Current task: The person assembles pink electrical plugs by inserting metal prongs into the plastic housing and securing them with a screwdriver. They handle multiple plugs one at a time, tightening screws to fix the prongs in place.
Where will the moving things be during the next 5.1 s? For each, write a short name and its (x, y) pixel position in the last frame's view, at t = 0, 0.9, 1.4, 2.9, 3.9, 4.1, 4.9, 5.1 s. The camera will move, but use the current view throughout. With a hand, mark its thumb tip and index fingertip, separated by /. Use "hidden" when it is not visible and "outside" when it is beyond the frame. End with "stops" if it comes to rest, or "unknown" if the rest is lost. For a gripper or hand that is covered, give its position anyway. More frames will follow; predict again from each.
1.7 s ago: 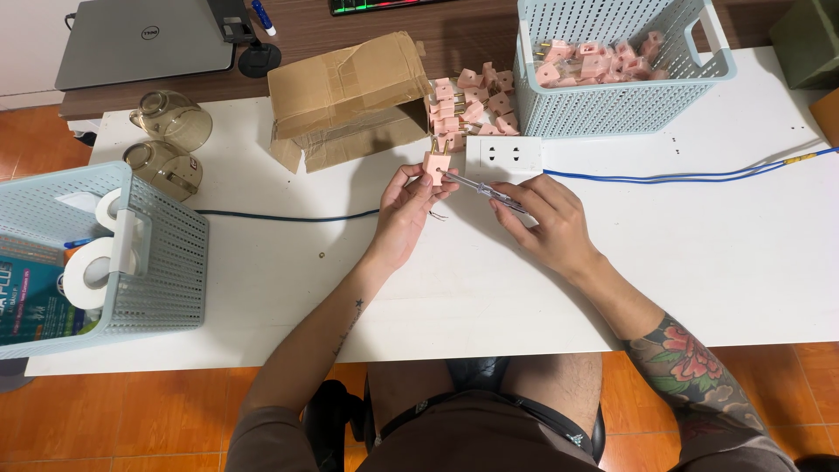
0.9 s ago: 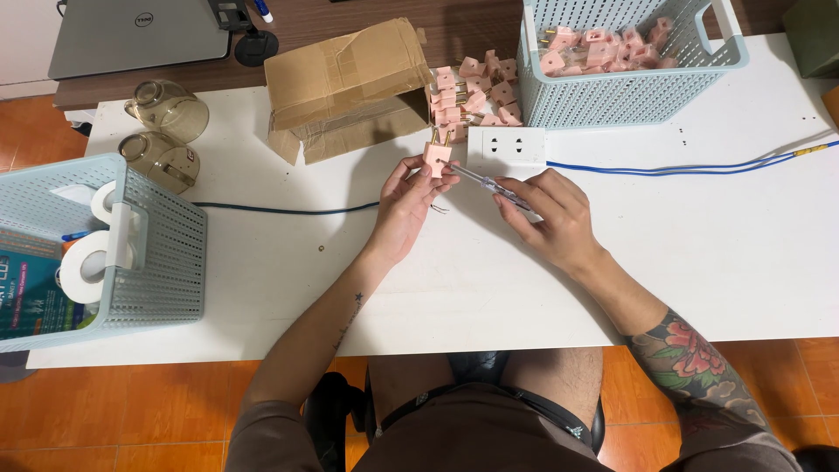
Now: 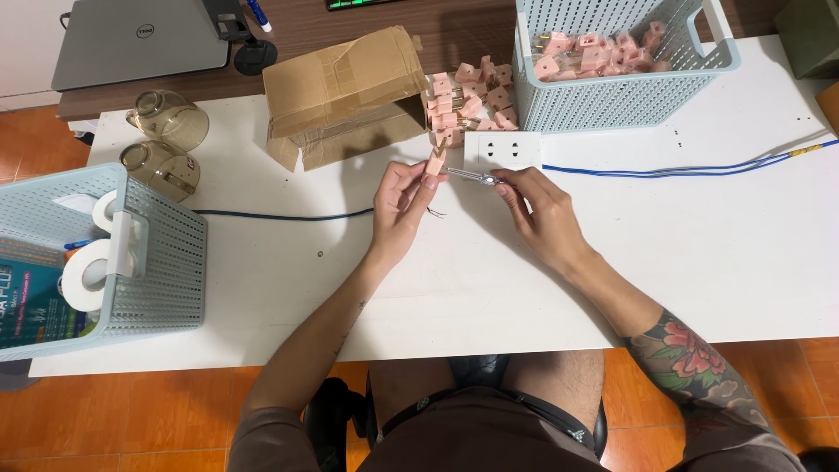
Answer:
pink electrical plug: (435, 164) (445, 168) (450, 174) (446, 174) (443, 172) (443, 174) (439, 170) (452, 178)
clear-handled tester screwdriver: (482, 178) (490, 188) (489, 193) (485, 197) (478, 200) (474, 204) (487, 192) (498, 193)
left hand: (433, 182)/(428, 173) (439, 189)/(436, 177) (441, 193)/(439, 182) (440, 192)/(438, 186) (435, 190)/(435, 183) (432, 189)/(434, 183) (431, 184)/(420, 172) (442, 190)/(435, 178)
right hand: (495, 185)/(492, 175) (482, 199)/(491, 182) (478, 199)/(482, 189) (477, 200)/(477, 193) (468, 206)/(468, 205) (471, 210)/(468, 221) (496, 199)/(493, 187) (493, 201)/(493, 188)

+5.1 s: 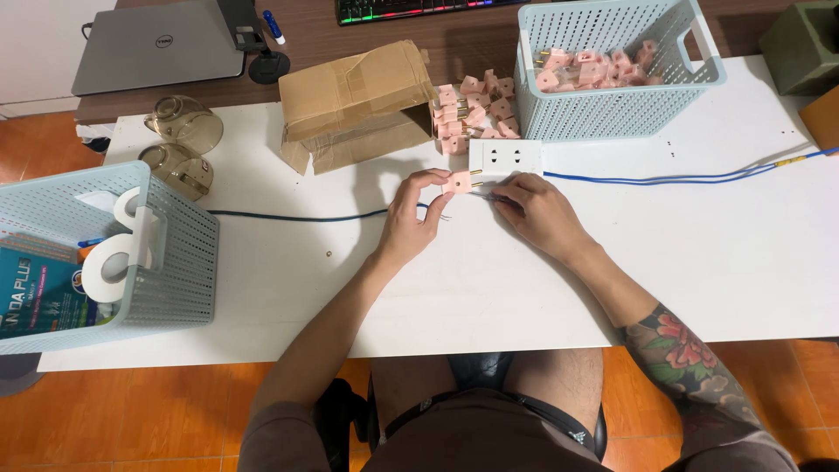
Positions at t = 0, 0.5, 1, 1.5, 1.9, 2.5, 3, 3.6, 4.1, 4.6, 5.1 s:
pink electrical plug: (459, 182) (464, 193) (381, 150) hidden hidden hidden hidden hidden hidden hidden hidden
clear-handled tester screwdriver: (501, 198) (492, 197) (483, 195) stops
left hand: (448, 194)/(443, 182) (455, 203)/(455, 188) (391, 172)/(374, 158) (389, 185)/(375, 164) (388, 187)/(375, 162) (388, 188)/(375, 157) (439, 205)/(421, 201) (453, 217)/(439, 216) (463, 224)/(443, 221) (463, 225)/(445, 224) (457, 219)/(445, 225)
right hand: (496, 206)/(496, 194) (467, 194)/(464, 175) (385, 156)/(386, 138) (346, 129)/(348, 122) (332, 128)/(337, 121) (360, 160)/(360, 148) (484, 193)/(473, 186) (464, 210)/(463, 202) (461, 221)/(460, 218) (463, 220)/(463, 216) (464, 216)/(467, 213)

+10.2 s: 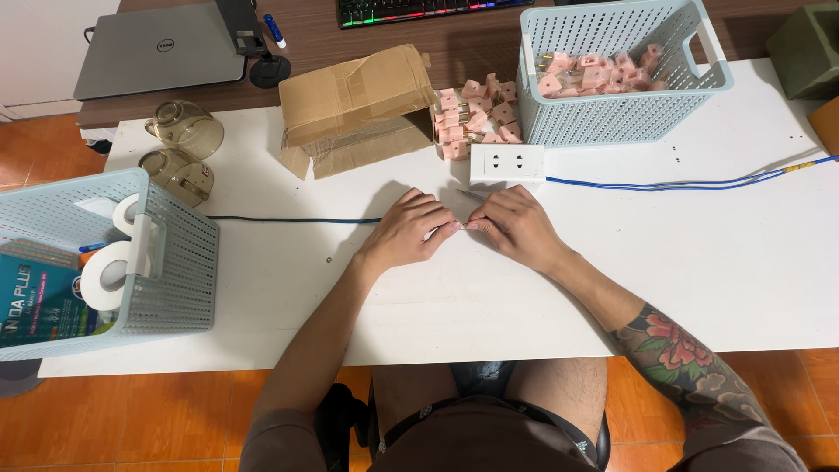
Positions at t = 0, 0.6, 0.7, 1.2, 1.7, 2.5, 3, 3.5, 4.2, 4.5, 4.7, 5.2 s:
left hand: (458, 225)/(445, 231) (458, 223)/(444, 230) (457, 220)/(444, 228) (458, 215)/(451, 221) stops
right hand: (466, 224)/(471, 222) (467, 222)/(470, 215) (466, 222)/(470, 207) (465, 221)/(465, 217) (469, 218)/(469, 216) (471, 215)/(471, 211) (470, 216)/(470, 211) (468, 219)/(469, 209) (469, 216)/(470, 203) (468, 216)/(468, 212) stops

